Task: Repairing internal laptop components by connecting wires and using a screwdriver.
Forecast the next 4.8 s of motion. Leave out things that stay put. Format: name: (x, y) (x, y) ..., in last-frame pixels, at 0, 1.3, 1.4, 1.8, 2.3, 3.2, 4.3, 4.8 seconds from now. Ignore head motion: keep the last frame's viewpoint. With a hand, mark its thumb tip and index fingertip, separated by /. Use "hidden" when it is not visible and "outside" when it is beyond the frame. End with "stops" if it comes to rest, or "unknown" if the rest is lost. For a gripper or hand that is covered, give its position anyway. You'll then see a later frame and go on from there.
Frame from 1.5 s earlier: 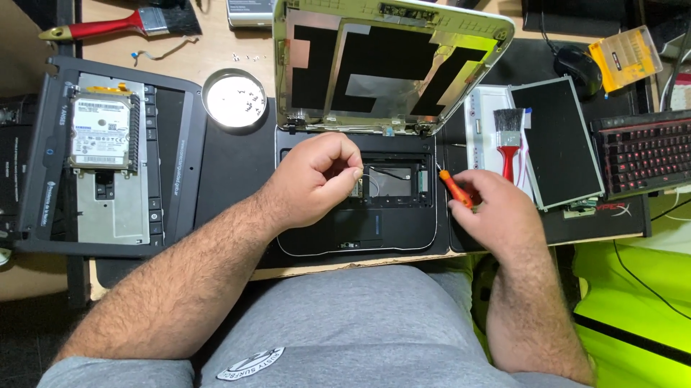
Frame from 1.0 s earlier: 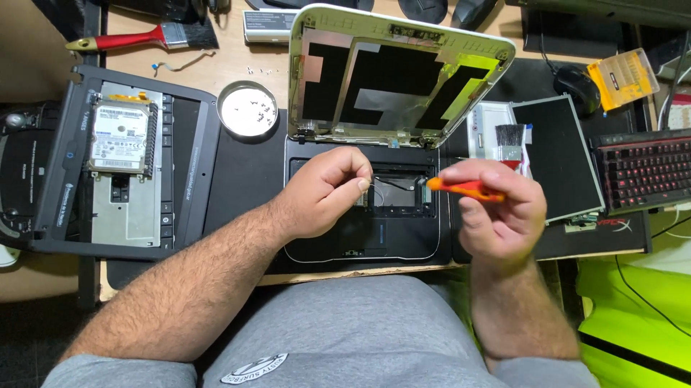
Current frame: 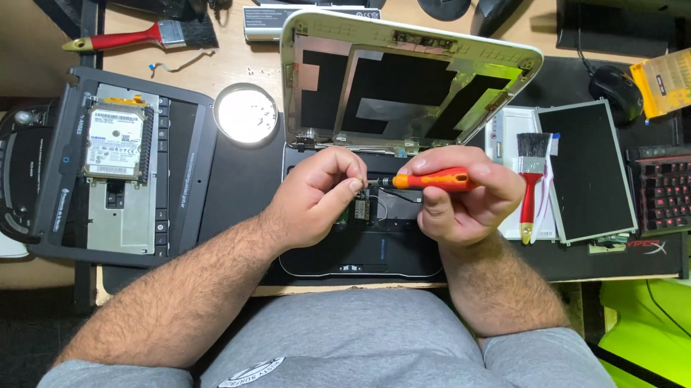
orange and red screwdriver: (426, 181) (425, 185) (429, 193) (415, 211) (393, 211) (385, 213) (377, 214) (380, 218)
left hand: (356, 176)/(358, 185) (352, 174)/(359, 171) (352, 185)/(361, 189) (358, 204)/(366, 209) (367, 206)/(363, 206) (363, 202)/(361, 208) (369, 211)/(363, 205) (366, 207)/(363, 208)
right hand: (436, 193)/(479, 172) (431, 199)/(470, 177) (432, 204)/(473, 182) (407, 220)/(430, 200) (385, 218)/(397, 204) (377, 217)/(382, 206) (372, 219)/(375, 211) (377, 228)/(384, 218)

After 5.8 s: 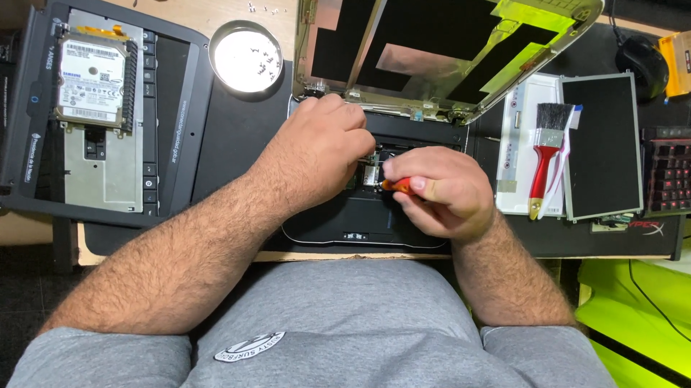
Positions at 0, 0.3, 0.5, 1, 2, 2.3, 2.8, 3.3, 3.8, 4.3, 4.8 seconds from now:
orange and red screwdriver: (399, 185) (397, 184) (398, 181) (396, 182) (527, 175) (481, 175) hidden hidden hidden hidden hidden
left hand: (358, 145)/(357, 151) (357, 145)/(357, 151) (356, 143)/(355, 151) (359, 151)/(356, 152) (354, 147)/(351, 154) (352, 145)/(351, 153) (351, 147)/(348, 151) (373, 179)/(360, 178) (384, 184)/(366, 184) (390, 166)/(377, 166) (382, 167)/(382, 172)
right hand: (394, 193)/(401, 185) (391, 190)/(399, 182) (392, 184)/(408, 178) (390, 186)/(407, 181) (513, 178)/(544, 201) (470, 190)/(482, 204) (408, 195)/(405, 188) (396, 182)/(389, 180) (390, 183)/(388, 180) (398, 168)/(397, 175) (393, 168)/(395, 174)

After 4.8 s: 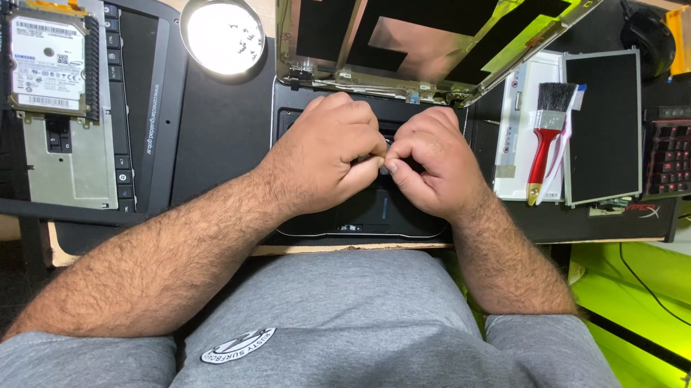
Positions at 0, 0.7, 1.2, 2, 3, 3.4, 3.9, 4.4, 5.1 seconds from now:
left hand: (378, 156)/(377, 161) (372, 152)/(374, 148) (373, 162)/(366, 160) (342, 147)/(334, 162) (345, 169)/(342, 182) (340, 163)/(349, 178) (343, 141)/(334, 138) (330, 140)/(326, 147) (349, 147)/(341, 140)
right hand: (389, 157)/(392, 163) (390, 149)/(390, 157) (380, 162)/(382, 161) (377, 167)/(380, 170) (375, 167)/(380, 169) (376, 167)/(379, 166) (385, 158)/(386, 158) (381, 153)/(378, 146) (386, 155)/(390, 150)

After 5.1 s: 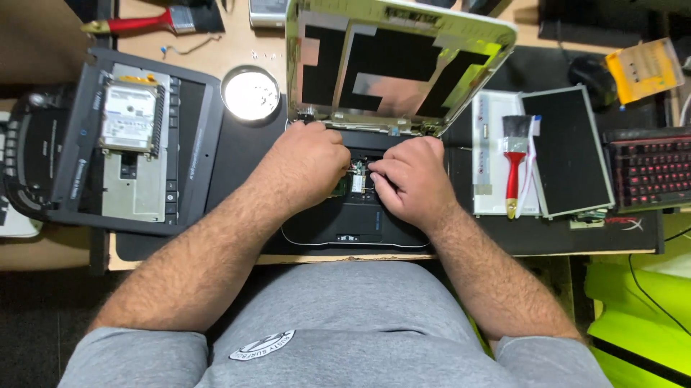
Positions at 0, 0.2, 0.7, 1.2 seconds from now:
left hand: (345, 170)/(338, 165) (345, 165)/(339, 161) (327, 195)/(320, 200) (285, 237)/(280, 231)
right hand: (373, 173)/(376, 170) (387, 189)/(387, 183) (411, 233)/(413, 226) (398, 238)/(401, 228)

